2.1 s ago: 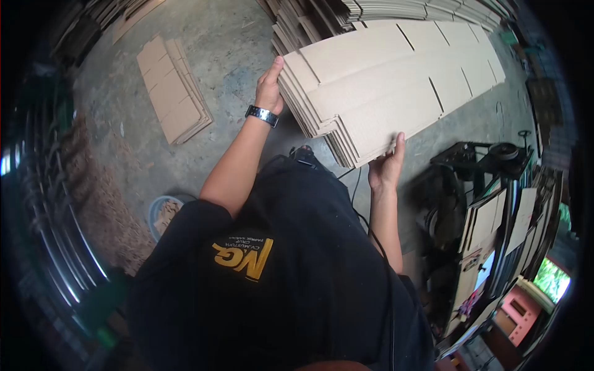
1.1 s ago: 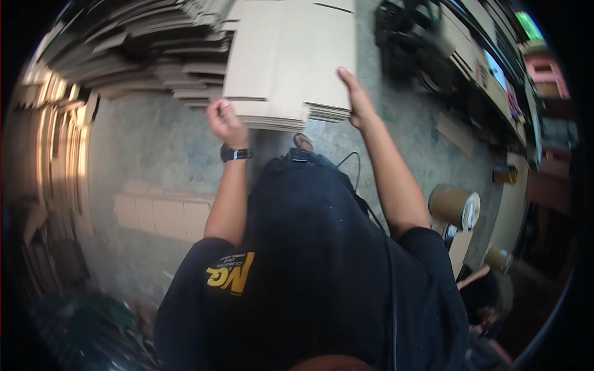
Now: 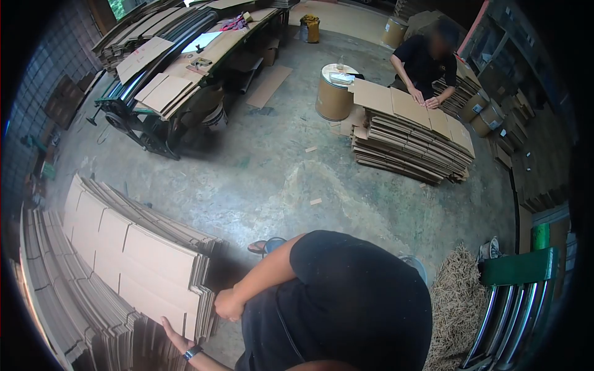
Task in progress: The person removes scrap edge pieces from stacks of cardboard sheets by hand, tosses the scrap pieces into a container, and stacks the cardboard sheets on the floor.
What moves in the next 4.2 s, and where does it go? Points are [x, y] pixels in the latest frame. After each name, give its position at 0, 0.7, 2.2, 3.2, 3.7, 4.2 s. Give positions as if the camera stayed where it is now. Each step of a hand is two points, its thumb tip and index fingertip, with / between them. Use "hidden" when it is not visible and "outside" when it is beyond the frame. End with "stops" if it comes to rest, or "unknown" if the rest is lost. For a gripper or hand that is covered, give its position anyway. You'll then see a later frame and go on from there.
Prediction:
stack of slotted cardboard sheets: [130, 255] [143, 262] [135, 255] [130, 261] [129, 260] [132, 264]
left hand: [161, 320]/[168, 309] [161, 316]/[167, 309] [174, 347]/[176, 326] [167, 333]/[175, 330] [173, 334]/[179, 333] [177, 336]/[180, 333]
right hand: [235, 318]/[233, 313] [230, 317]/[233, 312] [161, 228]/[172, 247] [151, 306]/[134, 302] [153, 306]/[136, 302] [171, 341]/[164, 324]

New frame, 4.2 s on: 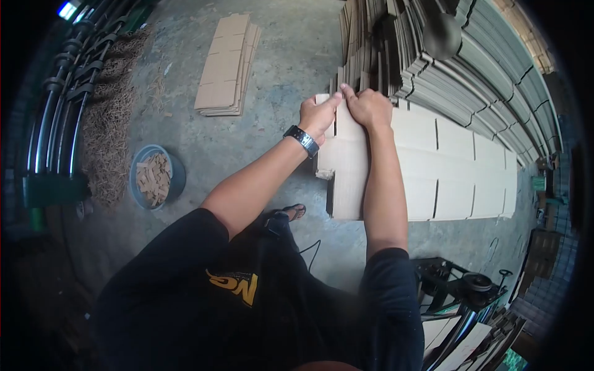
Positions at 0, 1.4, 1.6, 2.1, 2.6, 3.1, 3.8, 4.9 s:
bunch of cardboard scrap pieces: [323, 101] [162, 84] [139, 150] hidden hidden hidden hidden hidden
bunch of cardboard scrap pieces: hidden hidden hidden hidden [323, 120] [336, 115] [340, 119] [340, 121]
left hand: [339, 96]/[336, 102] [142, 70]/[141, 77] [123, 130]/[130, 135] [100, 181]/[114, 174] [279, 105]/[294, 120] [337, 109]/[339, 109] [340, 113]/[341, 113] [343, 107]/[344, 118]
right hand: [344, 86]/[362, 104] [328, 84]/[352, 103] [330, 81]/[354, 100] [421, 145]/[427, 139] [384, 231]/[379, 240] [376, 200]/[371, 194] [380, 195]/[374, 187] [379, 196]/[375, 188]

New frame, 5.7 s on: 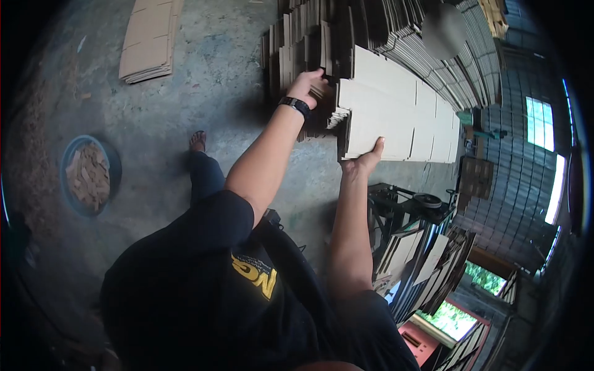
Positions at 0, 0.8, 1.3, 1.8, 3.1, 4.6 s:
bunch of cardboard scrap pieces: [318, 92] [285, 112] [113, 195] hidden hidden hidden
left hand: [318, 68]/[314, 74] [268, 90]/[270, 95] [88, 194]/[91, 186] [135, 131]/[139, 125] [353, 137]/[345, 122] unknown
right hand: [383, 139]/[371, 128] [385, 138]/[372, 128] [380, 138]/[363, 128] [378, 140]/[366, 134] [445, 151]/[437, 145] [533, 249]/[539, 240]

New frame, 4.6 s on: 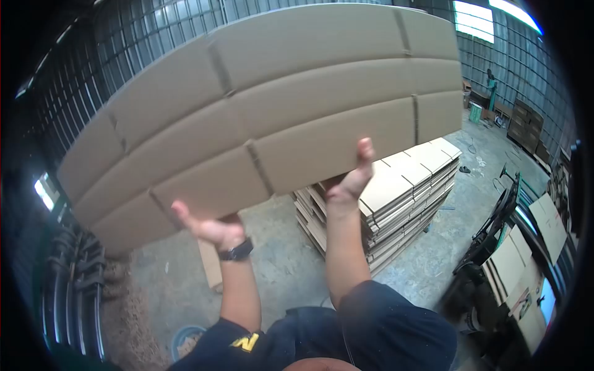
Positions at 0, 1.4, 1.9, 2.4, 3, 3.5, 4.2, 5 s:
stack of slotted cardboard sheets: [251, 116] hidden [207, 228] [206, 245] [213, 245] stops
stack of slotted cardboard sheets: [407, 172] [407, 172] [407, 172] [407, 172] [407, 172] [407, 172] [407, 172] [393, 179]

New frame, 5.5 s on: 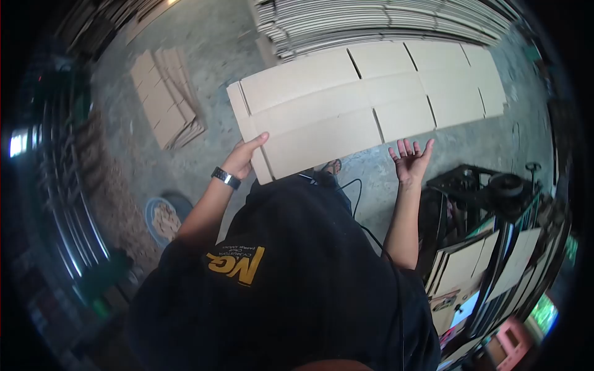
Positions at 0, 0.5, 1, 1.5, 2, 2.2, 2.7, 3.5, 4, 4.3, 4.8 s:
stack of slotted cardboard sheets: [371, 100] [335, 100] [333, 97] [332, 97] [332, 102] [330, 100] [334, 101] [413, 92] [431, 81] [402, 90] [392, 85]
left hand: [270, 133]/[274, 131] [258, 160]/[260, 154] [266, 171]/[271, 160] [260, 171]/[268, 162] [256, 176]/[260, 172] [252, 172]/[254, 169] [247, 165]/[249, 150] [254, 138]/[256, 135] [237, 96]/[246, 106] [253, 97]/[253, 108] [247, 106]/[243, 114]
right hand: [429, 140]/[411, 137] [385, 110]/[414, 117] [299, 97]/[318, 78] [296, 97]/[317, 78] [295, 98]/[315, 79] [292, 97]/[313, 79] [293, 95]/[315, 77] [472, 123]/[457, 118] [498, 87]/[492, 98] [518, 116]/[509, 119] [509, 143]/[494, 139]

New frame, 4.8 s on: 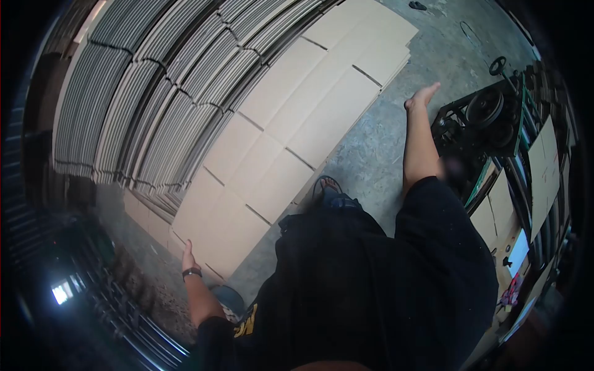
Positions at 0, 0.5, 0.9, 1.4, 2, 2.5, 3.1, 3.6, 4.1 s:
stack of slotted cardboard sheets: [283, 130] [253, 170] [215, 223] [213, 229] [207, 234] [205, 231] [211, 220] [216, 226] [218, 214]
bunch of cardboard scrap pieces: hidden hidden [217, 274] [222, 265] [217, 274] [221, 271] [208, 255] [223, 305] hidden
left hand: [187, 240]/[193, 238] [184, 250]/[196, 242] [204, 272]/[218, 261] [199, 264]/[211, 252] [217, 277]/[221, 266] [223, 272]/[222, 268] [202, 267]/[204, 261] [225, 303]/[226, 300] [195, 344]/[200, 339]
right hand: [439, 81]/[424, 87] [388, 87]/[393, 92] [203, 221]/[204, 198] [202, 226]/[201, 205] [202, 225]/[201, 205] [203, 224]/[200, 205] [205, 226]/[201, 207] [202, 228]/[199, 208] [207, 219]/[206, 197]

